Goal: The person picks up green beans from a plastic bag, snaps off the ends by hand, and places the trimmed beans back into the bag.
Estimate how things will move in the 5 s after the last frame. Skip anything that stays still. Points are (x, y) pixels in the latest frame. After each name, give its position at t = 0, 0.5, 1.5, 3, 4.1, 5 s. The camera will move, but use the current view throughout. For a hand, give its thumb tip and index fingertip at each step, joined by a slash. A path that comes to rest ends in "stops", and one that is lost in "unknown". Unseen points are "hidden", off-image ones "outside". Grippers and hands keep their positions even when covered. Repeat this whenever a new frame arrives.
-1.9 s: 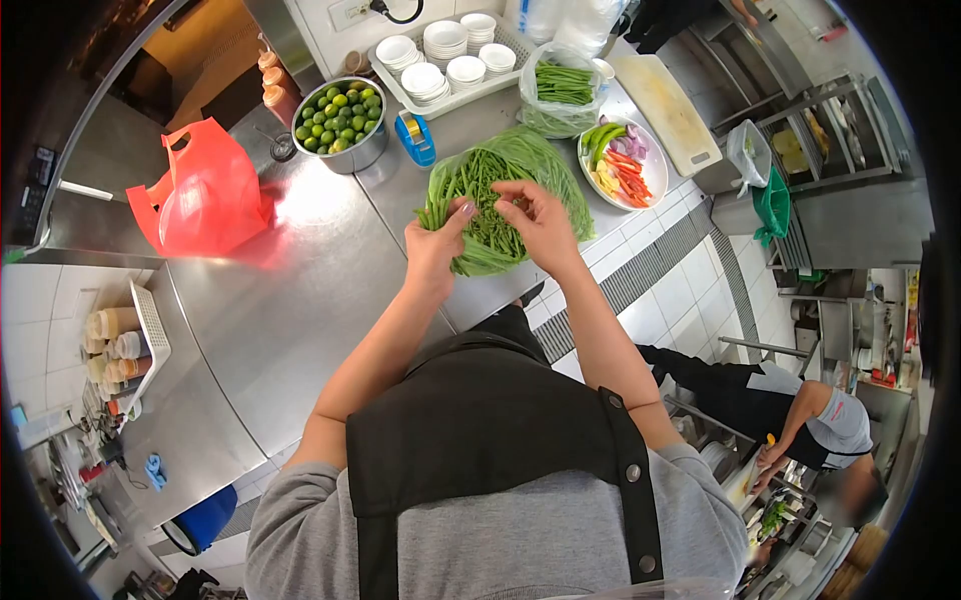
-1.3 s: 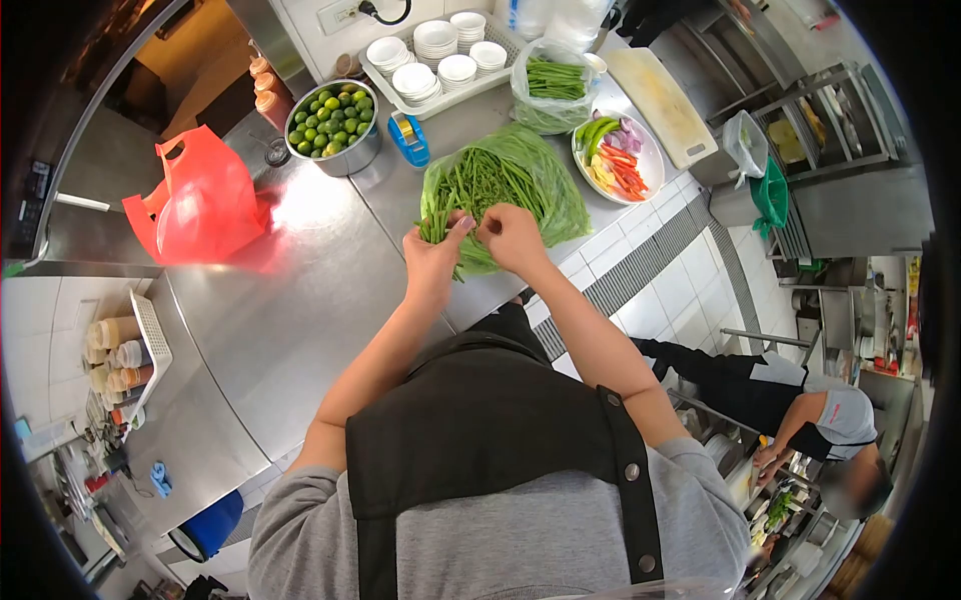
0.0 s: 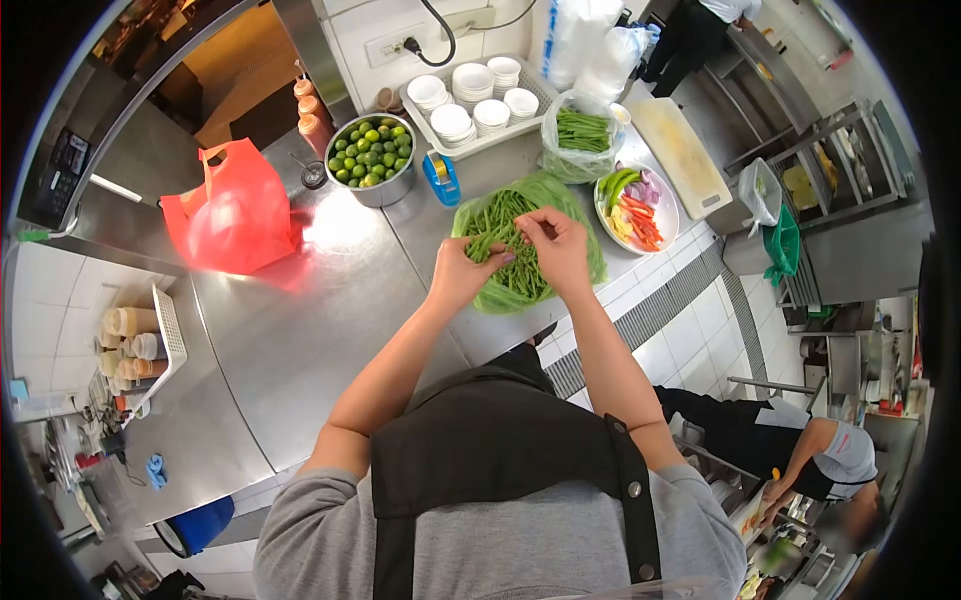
bunch of green beans: (479, 249) (438, 238) (454, 272) (489, 226) (431, 222) (460, 276)
left hand: (508, 256)/(499, 251) (462, 226)/(460, 223) (469, 242)/(468, 257) (509, 230)/(503, 220) (454, 207)/(454, 211) (477, 251)/(476, 259)
right hand: (522, 224)/(520, 225) (501, 256)/(491, 269) (552, 239)/(554, 237) (515, 223)/(521, 225) (488, 271)/(488, 268) (556, 232)/(562, 218)

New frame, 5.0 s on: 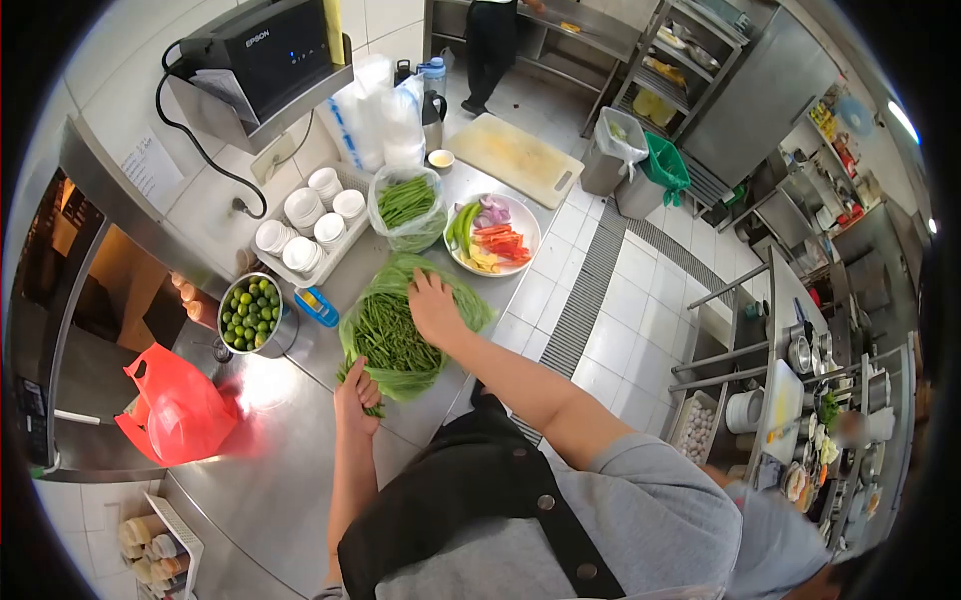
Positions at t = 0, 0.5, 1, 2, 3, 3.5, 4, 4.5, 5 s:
bunch of green beans: (357, 385) (356, 395) (377, 407) (354, 321) (337, 323) (343, 366) (368, 343) (370, 342) (358, 319)
left hand: (359, 359)/(362, 365) (355, 368)/(363, 369) (389, 385)/(386, 403) (366, 302)/(359, 302) (341, 294)/(340, 298) (341, 341)/(347, 350) (380, 344)/(373, 343) (385, 325)/(381, 324) (372, 299)/(365, 301)
right hand: (420, 304)/(419, 289) (437, 323)/(432, 319) (392, 308)/(385, 301) (358, 297)/(360, 294) (384, 277)/(384, 276) (415, 315)/(408, 318) (413, 294)/(406, 295) (382, 295)/(378, 291) (367, 278)/(367, 276)

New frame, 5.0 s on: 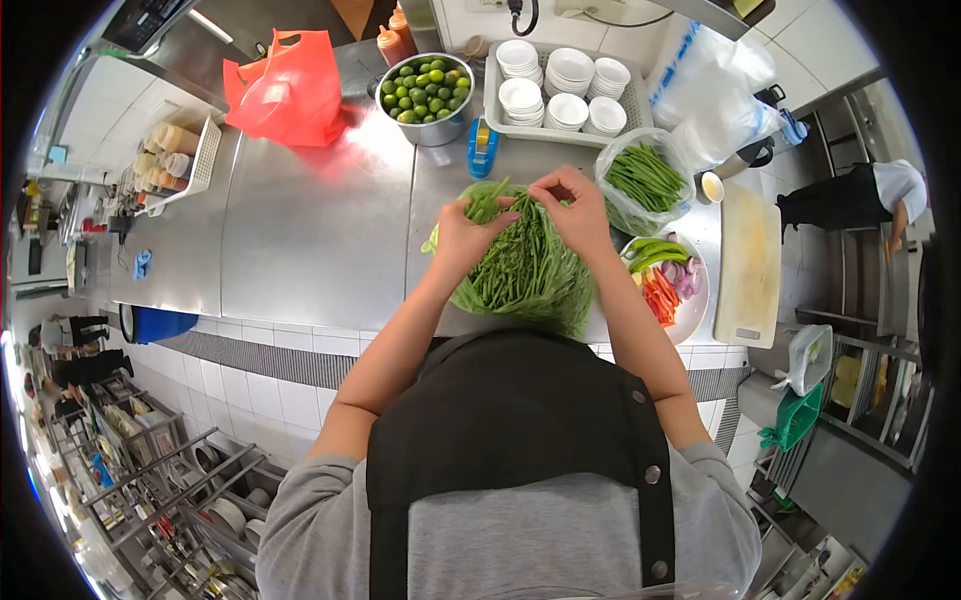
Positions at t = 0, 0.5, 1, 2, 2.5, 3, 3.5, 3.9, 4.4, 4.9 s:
bunch of green beans: (483, 210) (493, 217) (468, 235) (482, 240) (501, 230) (497, 223) (458, 206) (443, 215) (450, 240) (487, 231)
left hand: (514, 212)/(508, 205) (526, 226)/(522, 221) (479, 210)/(484, 216) (517, 244)/(511, 247) (525, 244)/(521, 239) (525, 233)/(520, 230) (485, 193)/(488, 191) (463, 194)/(466, 193) (457, 209)/(459, 219) (529, 248)/(524, 238)
right hand: (534, 193)/(537, 190) (544, 210)/(542, 213) (535, 244)/(542, 238) (549, 232)/(543, 231) (540, 234)/(538, 232) (543, 224)/(548, 216) (530, 237)/(522, 236) (524, 233)/(522, 234) (516, 261)/(512, 255) (535, 228)/(536, 220)

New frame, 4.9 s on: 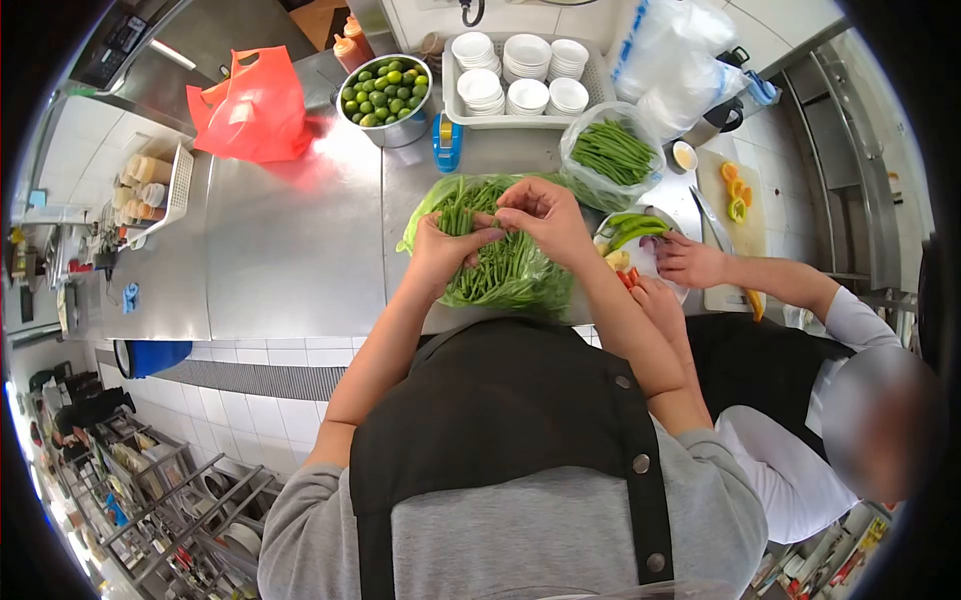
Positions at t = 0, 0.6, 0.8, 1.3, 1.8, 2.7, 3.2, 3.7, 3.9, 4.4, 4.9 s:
bunch of green beans: (453, 222) (455, 227) (440, 218) (420, 223) (437, 238) (457, 214) (464, 224) (470, 232) (473, 233) (436, 218) (444, 239)
left hand: (498, 234)/(492, 224) (493, 229)/(486, 225) (477, 210)/(469, 206) (438, 206)/(442, 204) (457, 213)/(453, 227) (495, 212)/(490, 205) (502, 232)/(494, 224) (505, 246)/(497, 242) (511, 254)/(502, 247) (461, 205)/(464, 197) (478, 236)/(476, 225)
right hand: (502, 213)/(501, 205) (495, 233)/(499, 236) (492, 237)/(484, 240) (496, 245)/(498, 232) (546, 220)/(536, 212) (502, 232)/(509, 229) (506, 202)/(511, 198) (507, 210)/(504, 225) (498, 228)/(503, 233) (479, 269)/(480, 266) (475, 259)/(487, 268)

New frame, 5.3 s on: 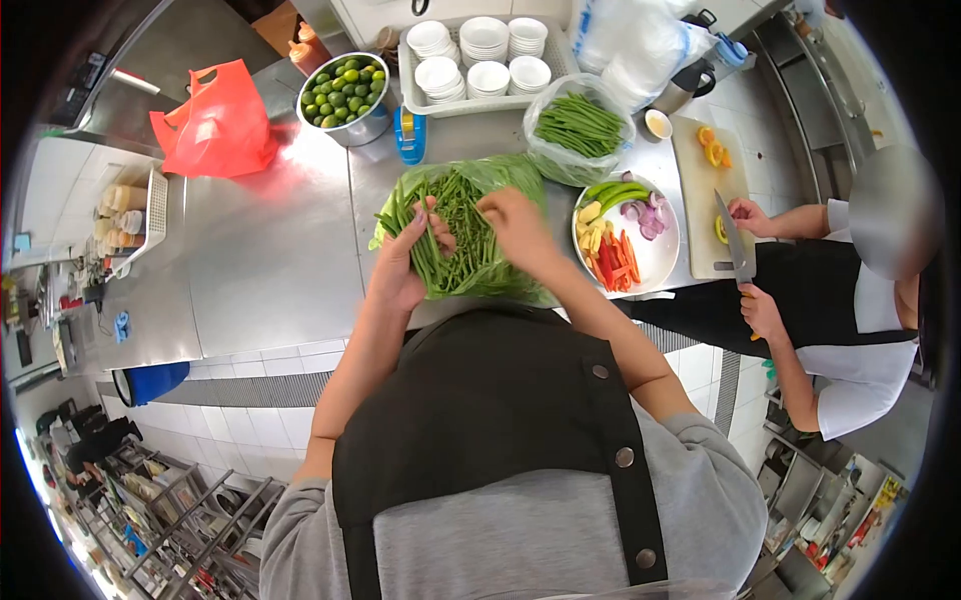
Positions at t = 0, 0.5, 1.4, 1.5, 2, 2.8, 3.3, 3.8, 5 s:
bunch of green beans: (410, 231) (431, 259) (424, 223) (431, 225) (430, 228) (399, 220) (382, 221) (389, 227) (422, 257)
left hand: (421, 214)/(430, 201) (445, 229)/(447, 238) (460, 219)/(457, 215) (467, 222)/(465, 220) (470, 226)/(466, 223) (416, 197)/(424, 193) (410, 200)/(410, 199) (401, 205)/(410, 203) (431, 218)/(431, 243)
right hand: (487, 208)/(487, 207) (492, 219)/(487, 211) (467, 211)/(466, 195) (467, 206)/(468, 196) (474, 193)/(481, 195) (483, 203)/(479, 228) (456, 239)/(462, 245) (494, 227)/(498, 217) (497, 212)/(503, 203)

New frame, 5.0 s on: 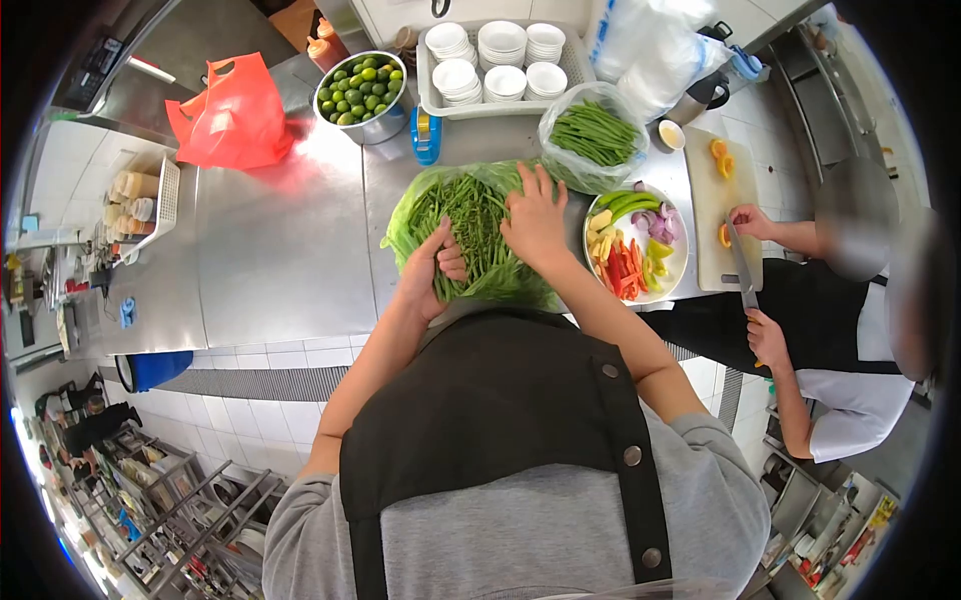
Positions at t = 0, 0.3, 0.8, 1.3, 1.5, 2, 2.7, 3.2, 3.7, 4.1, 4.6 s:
bunch of green beans: (434, 258) (433, 218) (437, 221) (437, 225) (428, 218) (436, 226) (435, 228) (376, 217) (376, 214) (390, 214) (354, 225)
left hand: (445, 219)/(443, 244) (468, 216)/(467, 205) (470, 222)/(467, 209) (477, 228)/(467, 222) (468, 223)/(459, 216) (471, 231)/(466, 224) (462, 238)/(456, 233) (396, 202)/(402, 199) (397, 194)/(400, 193) (418, 198)/(423, 199) (359, 199)/(363, 191)
right hand: (510, 217)/(516, 208) (507, 211)/(507, 205) (481, 214)/(472, 203) (495, 192)/(490, 177) (495, 199)/(485, 184) (496, 206)/(482, 188) (486, 215)/(490, 209) (480, 221)/(482, 222) (434, 231)/(441, 232) (450, 241)/(456, 244) (462, 254)/(465, 251)

